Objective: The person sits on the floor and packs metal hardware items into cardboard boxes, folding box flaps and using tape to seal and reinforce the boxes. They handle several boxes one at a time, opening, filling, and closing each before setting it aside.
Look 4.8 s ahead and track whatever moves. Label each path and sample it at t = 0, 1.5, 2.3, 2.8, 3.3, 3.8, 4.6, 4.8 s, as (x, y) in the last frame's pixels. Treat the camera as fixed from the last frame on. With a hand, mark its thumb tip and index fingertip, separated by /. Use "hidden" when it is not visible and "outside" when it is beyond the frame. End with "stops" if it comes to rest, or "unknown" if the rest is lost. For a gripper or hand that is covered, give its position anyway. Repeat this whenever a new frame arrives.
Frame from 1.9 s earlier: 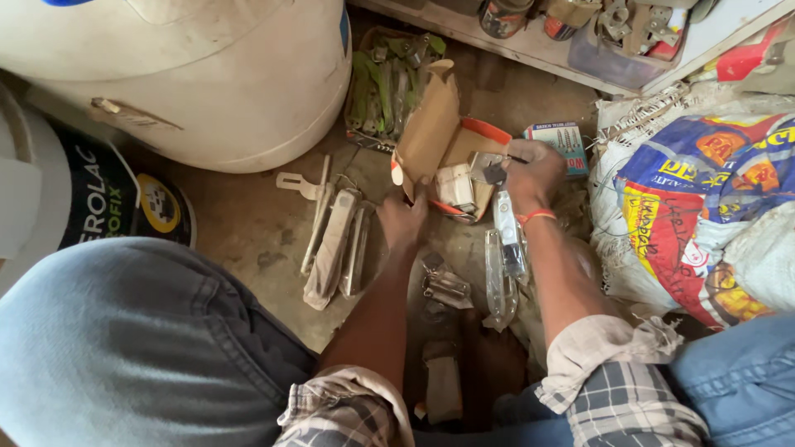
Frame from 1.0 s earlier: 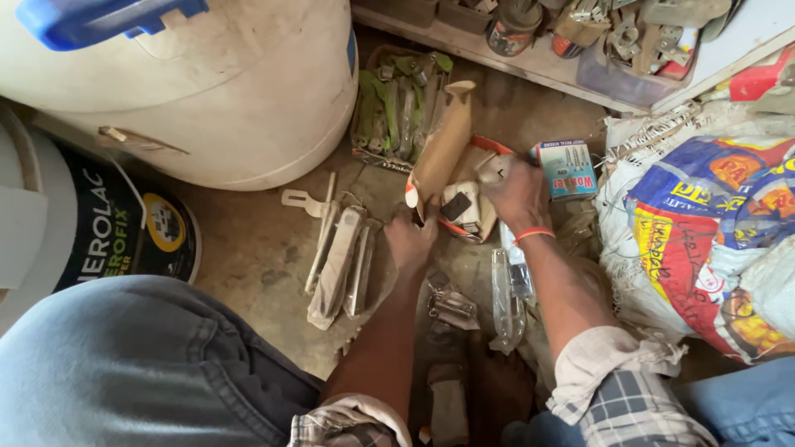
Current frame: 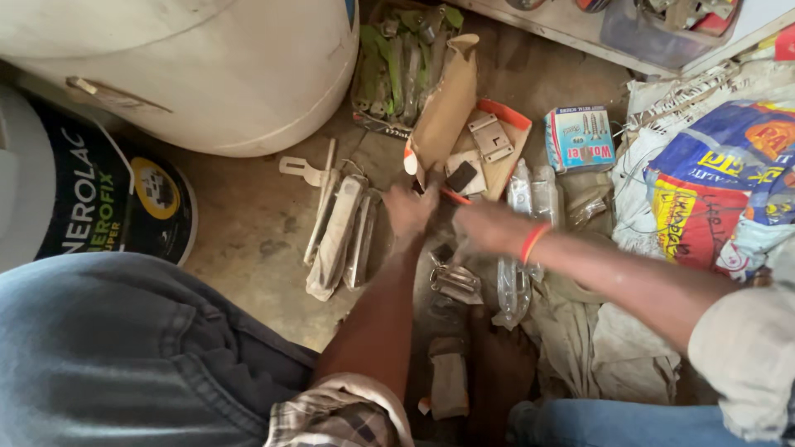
small wrapped metal fittings: (456, 283) (479, 184) (451, 205) (478, 185) stops
long plastic-wrapped metal handle: (509, 288) (509, 288) (509, 288) (509, 288) (507, 279) (506, 136) (479, 133) (476, 141)
left hand: (445, 160)/(423, 155) (432, 153)/(426, 159) (433, 150)/(421, 175) (436, 159)/(425, 164) (438, 158)/(425, 161) (428, 159)/(424, 161) (452, 172)/(433, 169) (454, 171)/(433, 172)
right hand: (463, 260)/(472, 246) (492, 185)/(489, 171) (448, 210)/(438, 195) (483, 174)/(478, 166) (503, 271)/(487, 278) (519, 133)/(505, 120) (503, 131)/(502, 129) (505, 141)/(524, 150)

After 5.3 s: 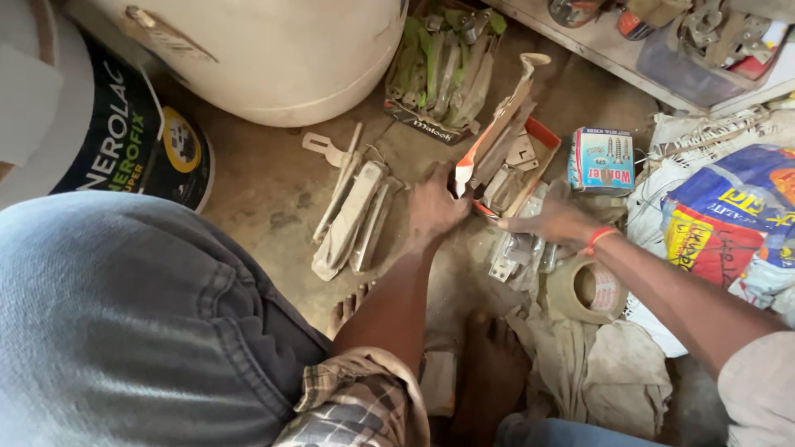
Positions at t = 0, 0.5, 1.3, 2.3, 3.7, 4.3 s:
orange cardboard box with brown lid: (507, 151) (500, 151) (504, 156) (488, 152) stops
bunch of plastic-wrapped metal handles: (524, 242) (568, 227) (515, 170) (518, 162) stops
small clear packet of dark screws: (539, 223) (539, 223) (539, 223) (539, 223) (541, 255) (547, 189)
left hand: (470, 183)/(457, 163) (474, 187)/(460, 166) (488, 223)/(463, 182) (490, 209)/(450, 184) (483, 193)/(458, 170) (479, 191)/(451, 174)
right hand: (505, 224)/(562, 190) (564, 210)/(552, 202) (532, 160)/(545, 131) (527, 135)/(530, 116) (546, 259)/(546, 256) (538, 189)/(541, 195)

